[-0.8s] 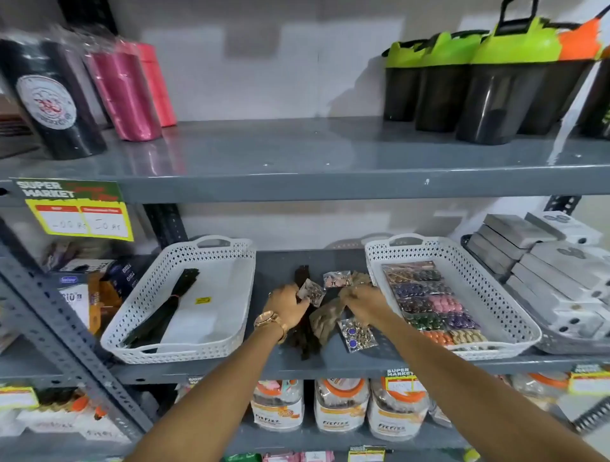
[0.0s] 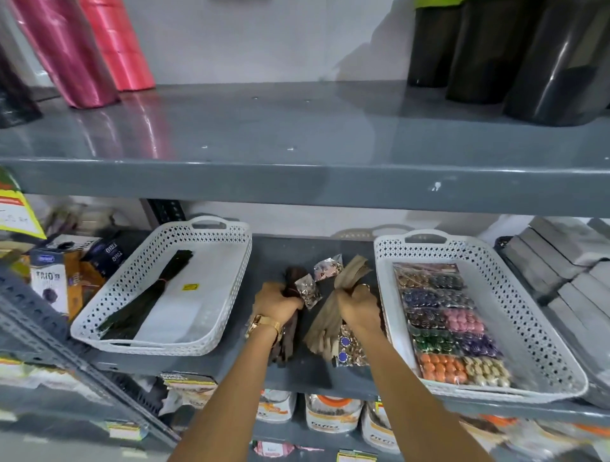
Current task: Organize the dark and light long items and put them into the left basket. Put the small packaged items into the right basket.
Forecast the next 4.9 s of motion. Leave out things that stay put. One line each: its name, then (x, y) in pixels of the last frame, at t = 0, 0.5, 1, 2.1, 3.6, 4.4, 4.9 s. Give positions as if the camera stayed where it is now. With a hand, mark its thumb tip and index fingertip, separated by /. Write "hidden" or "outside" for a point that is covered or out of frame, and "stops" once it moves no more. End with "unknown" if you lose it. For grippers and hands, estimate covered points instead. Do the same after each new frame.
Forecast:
dark brown zipper bundle: (289, 314) (279, 273) (239, 276) (269, 294) (259, 297) stops
beige zipper bundle: (335, 307) (313, 278) (253, 282) (290, 296) stops
packet of blue and silver buttons: (350, 348) (350, 348) (350, 348) (350, 348) (500, 328) (497, 370) (497, 370)
packet of gold buttons: hidden hidden hidden (325, 325) (435, 333) (439, 364) (439, 364)
packet of pale pink buttons: (328, 268) (328, 268) (328, 268) (328, 268) (328, 268) (338, 273) (345, 277)
packet of bronze patterned buttons: (308, 291) (308, 291) (308, 291) (308, 291) (308, 291) (308, 291) (340, 303)
left hand: (304, 305)/(297, 299) (285, 258)/(293, 260) (249, 253)/(251, 272) (274, 278)/(263, 274) (446, 337)/(449, 313) (348, 273)/(349, 263) (334, 279)/(335, 274)
right hand: (338, 288)/(347, 297) (312, 271)/(319, 266) (271, 274)/(273, 268) (323, 278)/(339, 259) (510, 331)/(511, 316) (366, 275)/(366, 272) (357, 299)/(355, 292)

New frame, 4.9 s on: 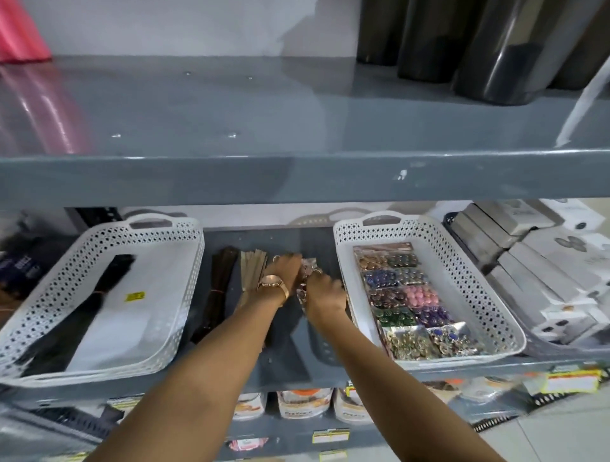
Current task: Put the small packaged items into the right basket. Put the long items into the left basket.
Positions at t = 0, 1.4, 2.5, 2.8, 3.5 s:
dark brown zipper bundle: (216, 293) (216, 293) (219, 285) (156, 247) (129, 305)
beige zipper bundle: (250, 276) (250, 276) (238, 289) (170, 245) (159, 305)
packet of pale pink buttons: (307, 266) (397, 312) (386, 314) stops
packet of bronze patterned buttons: (304, 293) (435, 306) (414, 308) (414, 308) hidden
left hand: (296, 269)/(296, 264) (395, 294)/(381, 285) (221, 272)/(228, 260) (149, 226)/(154, 212) (128, 307)/(130, 296)
right hand: (321, 288)/(318, 280) (427, 287)/(426, 273) (238, 272)/(248, 275) (171, 228)/(179, 216) (155, 318)/(169, 309)

